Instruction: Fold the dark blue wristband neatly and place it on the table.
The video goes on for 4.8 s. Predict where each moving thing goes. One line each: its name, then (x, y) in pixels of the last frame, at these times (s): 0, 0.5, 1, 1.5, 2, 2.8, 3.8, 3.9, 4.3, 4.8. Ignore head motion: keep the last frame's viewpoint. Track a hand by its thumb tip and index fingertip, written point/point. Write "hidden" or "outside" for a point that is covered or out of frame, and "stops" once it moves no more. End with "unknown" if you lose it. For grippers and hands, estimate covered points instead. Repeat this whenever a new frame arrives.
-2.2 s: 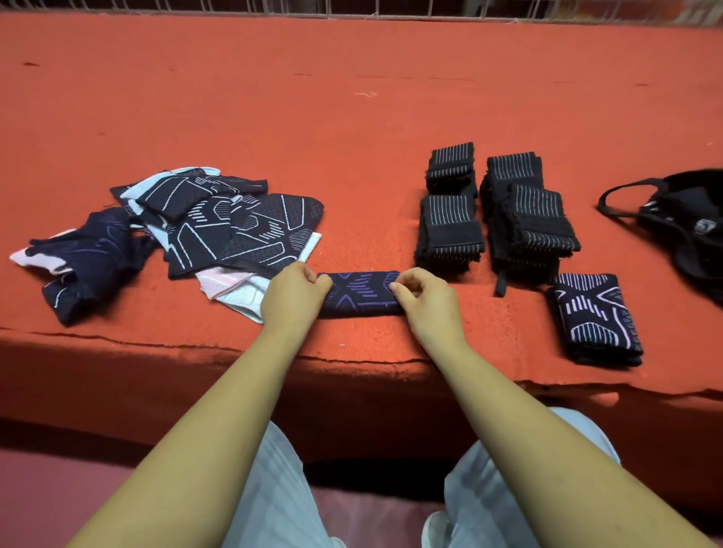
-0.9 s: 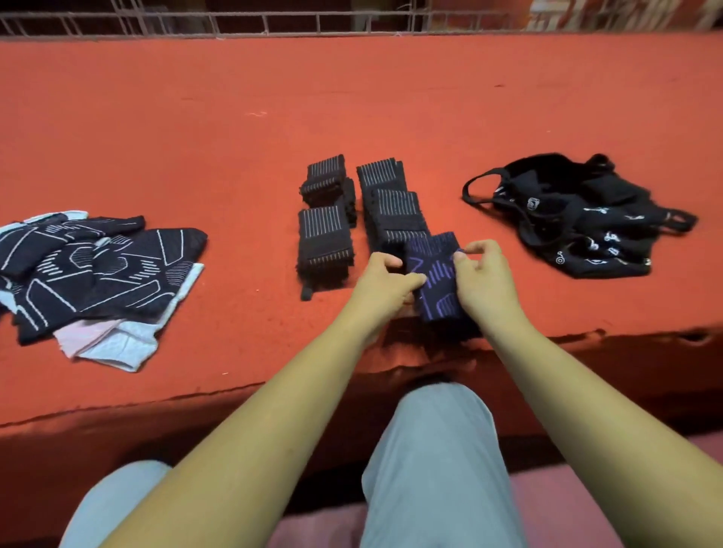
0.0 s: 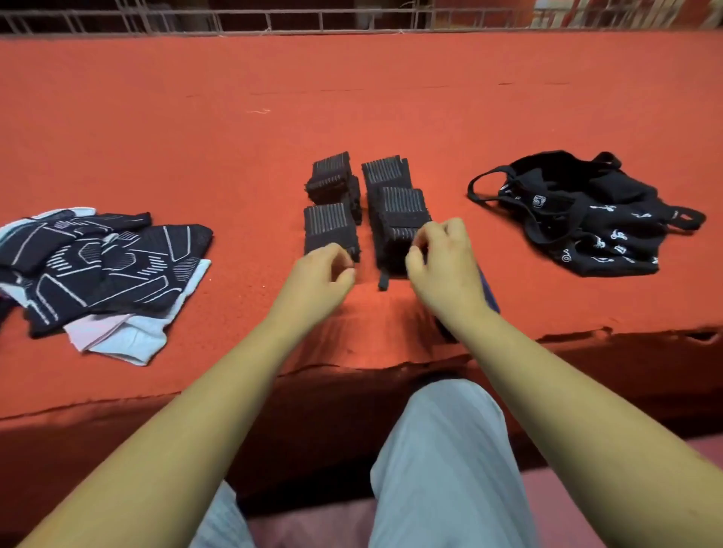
dark wristband with white lines: (154, 268) (154, 268) (153, 268) (147, 268) (203, 311) (225, 324) (226, 321) (224, 322) (223, 320) (222, 315)
left hand: (348, 273)/(348, 272) (126, 348)/(119, 335) (128, 347)/(118, 332) (126, 348)/(117, 331) (135, 349)/(128, 310) (198, 342)/(212, 336) (190, 328)/(175, 345) (193, 328)/(177, 346) (186, 328)/(172, 345) (224, 349)/(206, 325)
right hand: (419, 253)/(421, 251) (215, 320)/(216, 302) (161, 314)/(155, 301) (162, 303)/(167, 304) (242, 321)/(224, 315) (248, 319)/(252, 329) (250, 314)/(265, 306) (253, 324)/(253, 299) (261, 352)/(247, 323) (251, 333)/(245, 318)

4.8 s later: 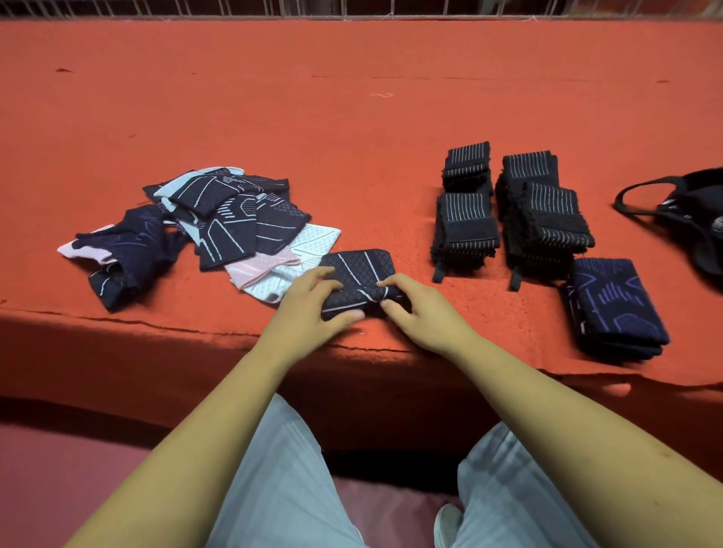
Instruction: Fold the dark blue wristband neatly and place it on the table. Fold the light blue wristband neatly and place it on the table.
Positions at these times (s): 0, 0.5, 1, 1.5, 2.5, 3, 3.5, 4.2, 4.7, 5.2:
dark wristband with white lines: (359, 282) (370, 299) (372, 296) (380, 294) (617, 279) (620, 297) (622, 290) stops
light blue wristband: (302, 255) (302, 255) (302, 255) (302, 255) (302, 255) (302, 255) (302, 255) (304, 251) (364, 290) (368, 292)
left hand: (360, 314)/(342, 289) (346, 304)/(347, 294) (338, 288)/(331, 294) (366, 280)/(350, 275) (599, 270)/(581, 257) (596, 286)/(589, 278) (397, 247)/(404, 243) (302, 275)/(294, 284) (358, 337)/(362, 295) (348, 344)/(349, 328)
right hand: (384, 305)/(379, 290) (395, 286)/(400, 282) (396, 279)/(407, 274) (402, 292)/(412, 275) (648, 263)/(656, 258) (653, 289)/(649, 284) (481, 246)/(471, 241) (330, 296)/(328, 261) (388, 288)/(382, 283) (392, 328)/(379, 324)

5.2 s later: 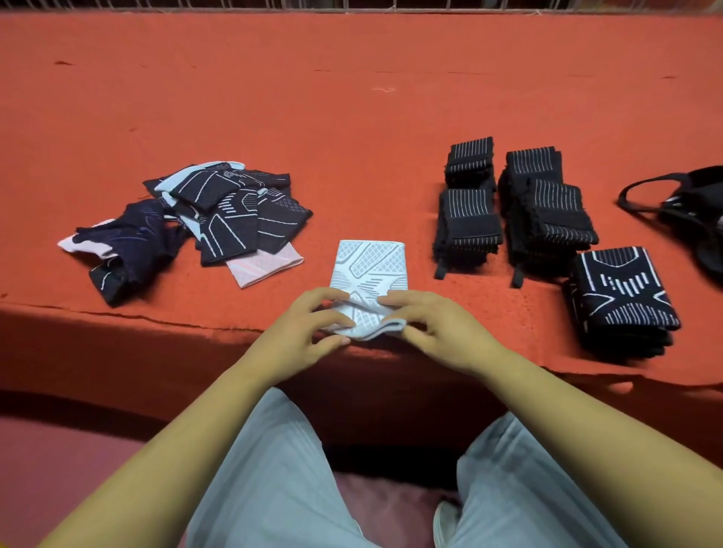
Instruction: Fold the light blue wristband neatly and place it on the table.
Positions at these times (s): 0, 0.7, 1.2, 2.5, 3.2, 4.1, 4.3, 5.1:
light blue wristband: (369, 288) (369, 287) (370, 283) (367, 282) (369, 279) (369, 292) (368, 294) (443, 291)
left hand: (349, 340)/(351, 324) (338, 301)/(338, 309) (347, 283)/(339, 291) (354, 323)/(340, 296) (353, 316)/(347, 287) (341, 277)/(330, 291) (340, 279)/(325, 289) (447, 258)/(438, 248)
right hand: (394, 324)/(380, 320) (399, 302)/(390, 311) (401, 286)/(417, 306) (393, 290)/(399, 294) (404, 306)/(392, 286) (401, 289)/(414, 285) (398, 289)/(409, 289) (467, 266)/(466, 304)

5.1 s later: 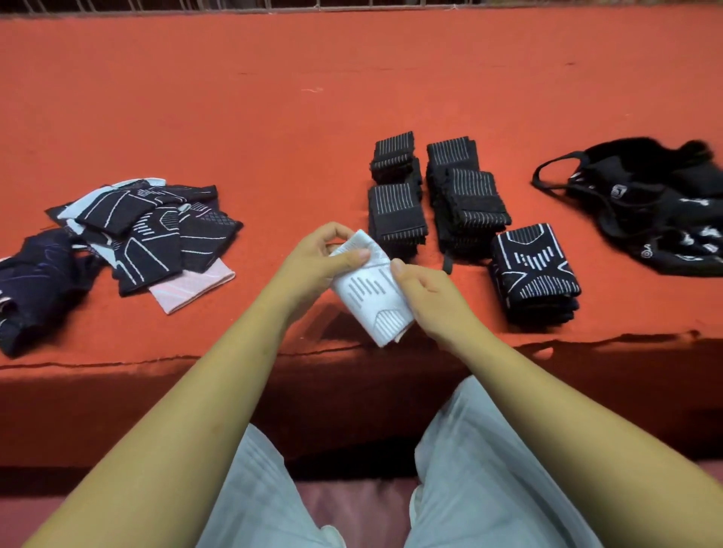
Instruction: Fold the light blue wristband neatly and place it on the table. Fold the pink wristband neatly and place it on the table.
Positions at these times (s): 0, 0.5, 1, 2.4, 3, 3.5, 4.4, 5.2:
light blue wristband: (372, 288) (435, 278) (430, 282) stops
pink wristband: (191, 287) (191, 287) (191, 287) (210, 285) (242, 290) (279, 275) (303, 284) (315, 288)
left hand: (369, 256)/(361, 247) (416, 284)/(413, 263) (415, 290)/(412, 277) (195, 282)/(205, 279) (212, 287)/(217, 275) (260, 318)/(268, 283) (295, 350)/(306, 306) (286, 296)/(285, 306)
right hand: (390, 261)/(397, 298) (462, 284)/(462, 278) (451, 302)/(452, 298) (237, 281)/(227, 278) (288, 291)/(277, 293) (325, 242)/(316, 247) (337, 307)/(330, 302) (338, 296)/(339, 300)

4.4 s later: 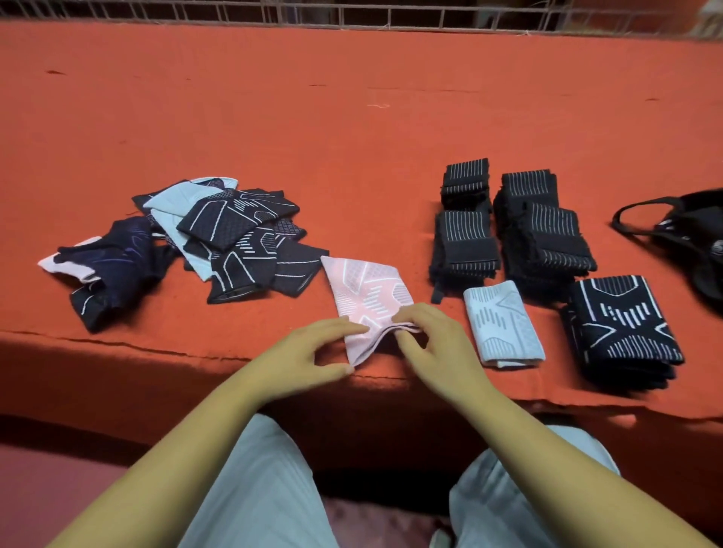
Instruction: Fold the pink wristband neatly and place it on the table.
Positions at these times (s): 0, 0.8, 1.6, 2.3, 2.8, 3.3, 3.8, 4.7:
pink wristband: (369, 305) (379, 309) (380, 306) (380, 305) (370, 333) (366, 324) (371, 327) (471, 310)
left hand: (353, 371)/(369, 328) (347, 313)/(344, 323) (353, 313)/(348, 308) (348, 329)/(359, 320) (342, 325)/(346, 340) (336, 309)/(325, 316) (353, 317)/(337, 309) (458, 290)/(446, 290)
right hand: (400, 333)/(392, 327) (400, 321)/(401, 325) (402, 319)/(405, 318) (408, 349)/(393, 324) (403, 339)/(395, 332) (395, 311)/(400, 313) (395, 316)/(403, 317) (489, 292)/(494, 285)

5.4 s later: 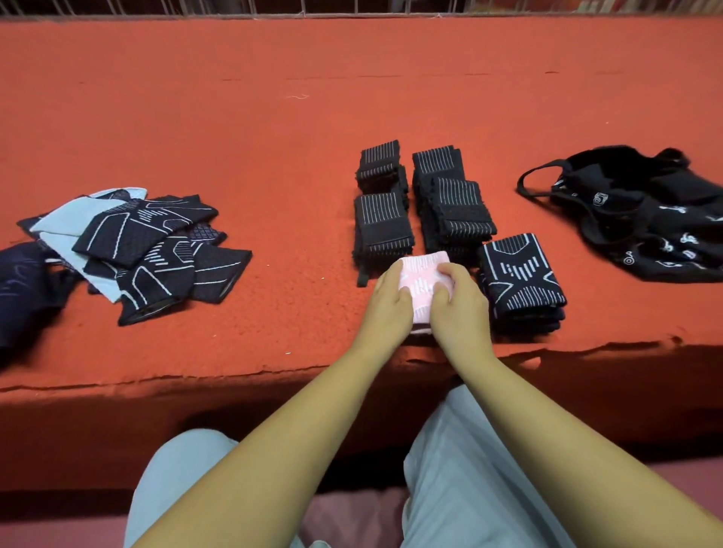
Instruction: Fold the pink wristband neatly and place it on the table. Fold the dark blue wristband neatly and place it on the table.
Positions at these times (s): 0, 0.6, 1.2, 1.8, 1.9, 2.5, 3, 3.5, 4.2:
dark wristband with white lines: (218, 272) (218, 272) (209, 240) (215, 263) (219, 243) (247, 246) (257, 299) (251, 310) (254, 317)
left hand: (399, 291)/(398, 260) (290, 283)/(295, 272) (196, 255)/(201, 259) (196, 297)/(206, 267) (154, 276)/(164, 254) (229, 234)/(236, 229) (225, 329)/(245, 312) (221, 341)/(228, 347) (221, 327)/(208, 334)
right hand: (444, 288)/(443, 268) (380, 270)/(374, 256) (242, 290)/(245, 238) (246, 233)/(244, 233) (258, 208)/(252, 207) (258, 194)/(255, 193) (269, 327)/(261, 319) (272, 329)/(271, 330) (285, 310)/(295, 306)

